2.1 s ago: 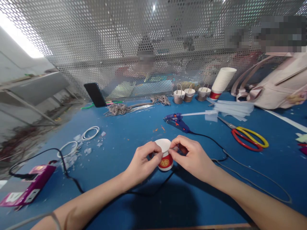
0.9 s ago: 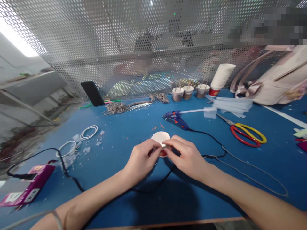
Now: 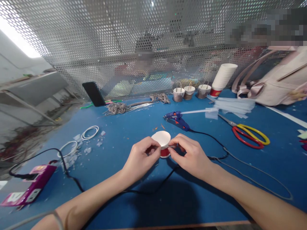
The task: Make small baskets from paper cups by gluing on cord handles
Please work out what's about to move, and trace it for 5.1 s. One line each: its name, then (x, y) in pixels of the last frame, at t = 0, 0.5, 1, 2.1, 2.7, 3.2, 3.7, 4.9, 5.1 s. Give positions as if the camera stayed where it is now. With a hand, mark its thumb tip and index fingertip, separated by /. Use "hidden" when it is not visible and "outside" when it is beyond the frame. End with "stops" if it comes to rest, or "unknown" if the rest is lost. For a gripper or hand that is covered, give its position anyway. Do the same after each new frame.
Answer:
red and white paper cup: (162, 144) (161, 138) (161, 135) (161, 136) (159, 135) (159, 135) (159, 134) (160, 137) (160, 137)
blue hot glue gun: (176, 118) (176, 118) (176, 118) (192, 128) (185, 149) (184, 150) (183, 151) (186, 147) (187, 145)
long grey cord: (249, 178) (241, 172) (199, 162) (184, 164) (175, 161) (174, 161) (173, 160) (176, 161) (177, 161)
left hand: (159, 149)/(160, 153) (155, 145)/(159, 144) (155, 142)/(159, 139) (157, 138)/(160, 137) (160, 137)/(160, 139) (159, 138)/(160, 140) (159, 137)/(159, 139) (158, 139)/(158, 141) (157, 140)/(157, 140)
right hand: (171, 147)/(169, 149) (161, 185)/(162, 179) (188, 121)/(186, 122) (185, 133)/(186, 133) (181, 151)/(182, 153) (180, 152)/(181, 154) (181, 153)/(181, 155) (181, 149)/(186, 154) (182, 148)/(188, 154)

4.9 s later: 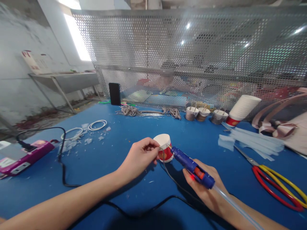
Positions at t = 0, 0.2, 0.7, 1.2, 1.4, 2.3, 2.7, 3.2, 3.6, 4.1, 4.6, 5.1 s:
red and white paper cup: (164, 148) (164, 148) (164, 148) (163, 148) (163, 148) (160, 146) (161, 156) (162, 157) (162, 157) (161, 158) (162, 153) (159, 154)
blue hot glue gun: (193, 168) (194, 166) (197, 164) (190, 145) stops
long grey cord: (176, 183) (177, 183) (179, 185) (186, 192) (186, 192) (162, 153) (162, 155) (163, 157) (163, 157) (163, 159) (162, 156) (183, 186)
left hand: (161, 148)/(160, 151) (160, 149)/(160, 150) (158, 150)/(159, 151) (157, 149)/(159, 150) (157, 149)/(158, 152) (157, 152)/(160, 158) (157, 153)/(160, 159) (159, 155)/(162, 161) (158, 155)/(159, 164) (159, 156)/(162, 163) (159, 158)/(165, 159) (155, 153)/(157, 157)
right hand: (185, 170)/(190, 178) (186, 168)/(193, 179) (188, 168)/(198, 180) (186, 147)/(183, 144) (187, 151)/(184, 149) (160, 162)/(162, 161) (165, 155)/(167, 160) (167, 154)/(168, 160) (167, 155)/(168, 162) (167, 157)/(167, 158) (165, 158)/(163, 162) (177, 156)/(171, 157)

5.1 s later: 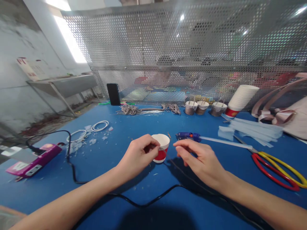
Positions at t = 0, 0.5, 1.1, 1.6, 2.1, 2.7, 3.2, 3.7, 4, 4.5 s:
red and white paper cup: (161, 148) (161, 145) (163, 140) stops
blue hot glue gun: (189, 137) (191, 139) (200, 156) (190, 164) (190, 162) (190, 161) (187, 162) (187, 164) (190, 158) (192, 158)
long grey cord: (185, 175) (192, 179) (183, 175) (177, 169) (176, 168) (176, 168) (174, 167) (174, 168) (178, 169) (179, 169)
left hand: (157, 147)/(159, 151) (157, 144)/(159, 148) (156, 145)/(158, 144) (156, 144)/(160, 143) (157, 146)/(162, 142) (160, 144)/(161, 145) (161, 145)/(162, 147) (160, 146)/(162, 148) stops
right hand: (177, 148)/(172, 150) (192, 145)/(193, 145) (190, 158)/(192, 162) (183, 168)/(184, 165) (183, 165)/(184, 166) (183, 165)/(184, 167) (182, 166)/(181, 167) (182, 167)/(182, 167) (184, 162)/(186, 165) (184, 160)/(190, 166)

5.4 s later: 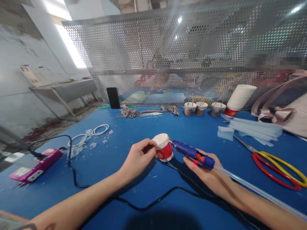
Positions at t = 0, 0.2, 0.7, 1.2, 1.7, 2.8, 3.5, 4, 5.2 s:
blue hot glue gun: (193, 155) (192, 158) (192, 158) (192, 156) (189, 161) (192, 135) stops
long grey cord: (185, 176) (185, 177) (186, 178) (185, 177) (184, 177) (191, 182) (168, 164) (162, 150) (163, 151)
left hand: (156, 148)/(158, 150) (156, 149)/(158, 151) (155, 149)/(157, 151) (155, 149)/(157, 151) (157, 149)/(159, 151) (155, 148)/(157, 149) (158, 150)/(160, 155) (158, 150)/(160, 153) (158, 151)/(160, 157)
right hand: (185, 158)/(192, 166) (184, 162)/(192, 170) (184, 161)/(191, 169) (183, 160)/(192, 169) (181, 164)/(190, 173) (188, 136)/(187, 139) (170, 160)/(173, 161) (169, 148)/(169, 155) (170, 148)/(170, 154)

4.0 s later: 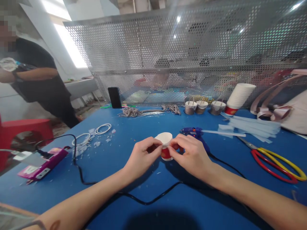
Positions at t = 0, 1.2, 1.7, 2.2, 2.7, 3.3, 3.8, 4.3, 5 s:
red and white paper cup: (165, 146) (166, 150) (165, 151) (163, 152) (165, 154) (165, 153) (166, 153) (164, 146) (161, 138)
long grey cord: (165, 147) (166, 148) (166, 149) (165, 148) (166, 151) (165, 152) (169, 154) (204, 178) (201, 173)
left hand: (161, 147)/(163, 150) (161, 148)/(163, 154) (161, 148)/(162, 155) (159, 147)/(159, 154) (160, 150)/(162, 153) (163, 153)/(164, 156) (162, 152)/(163, 157) (158, 147)/(159, 149) (156, 143)/(157, 144)
right hand: (171, 145)/(172, 152) (173, 145)/(173, 151) (173, 146)/(173, 152) (173, 145)/(173, 149) (173, 148)/(171, 151) (168, 151)/(167, 154) (171, 157)/(174, 158) (203, 149)/(209, 159) (192, 137)/(191, 137)

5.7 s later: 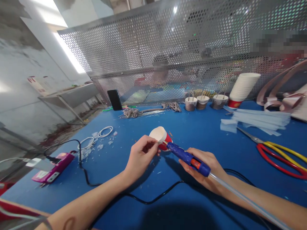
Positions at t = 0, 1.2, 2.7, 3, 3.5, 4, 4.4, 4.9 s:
red and white paper cup: (161, 138) (163, 140) (165, 144) stops
blue hot glue gun: (189, 159) (187, 163) (196, 146) (196, 152) (196, 152) (198, 144) (196, 128) (195, 132)
long grey cord: (180, 165) (176, 165) (195, 174) (195, 175) (195, 175) (201, 177) (204, 180) (204, 180)
left hand: (158, 144)/(159, 146) (159, 145)/(159, 149) (158, 147)/(160, 150) (157, 147)/(159, 150) (157, 146)/(159, 150) (157, 147)/(158, 149) (157, 146)/(159, 150) (158, 149)/(162, 153)
right hand: (183, 163)/(186, 164) (183, 167)/(185, 166) (187, 150)/(194, 157) (186, 155)/(196, 164) (186, 155)/(196, 164) (189, 149)/(197, 156) (190, 131)/(188, 133) (203, 149)/(215, 156)

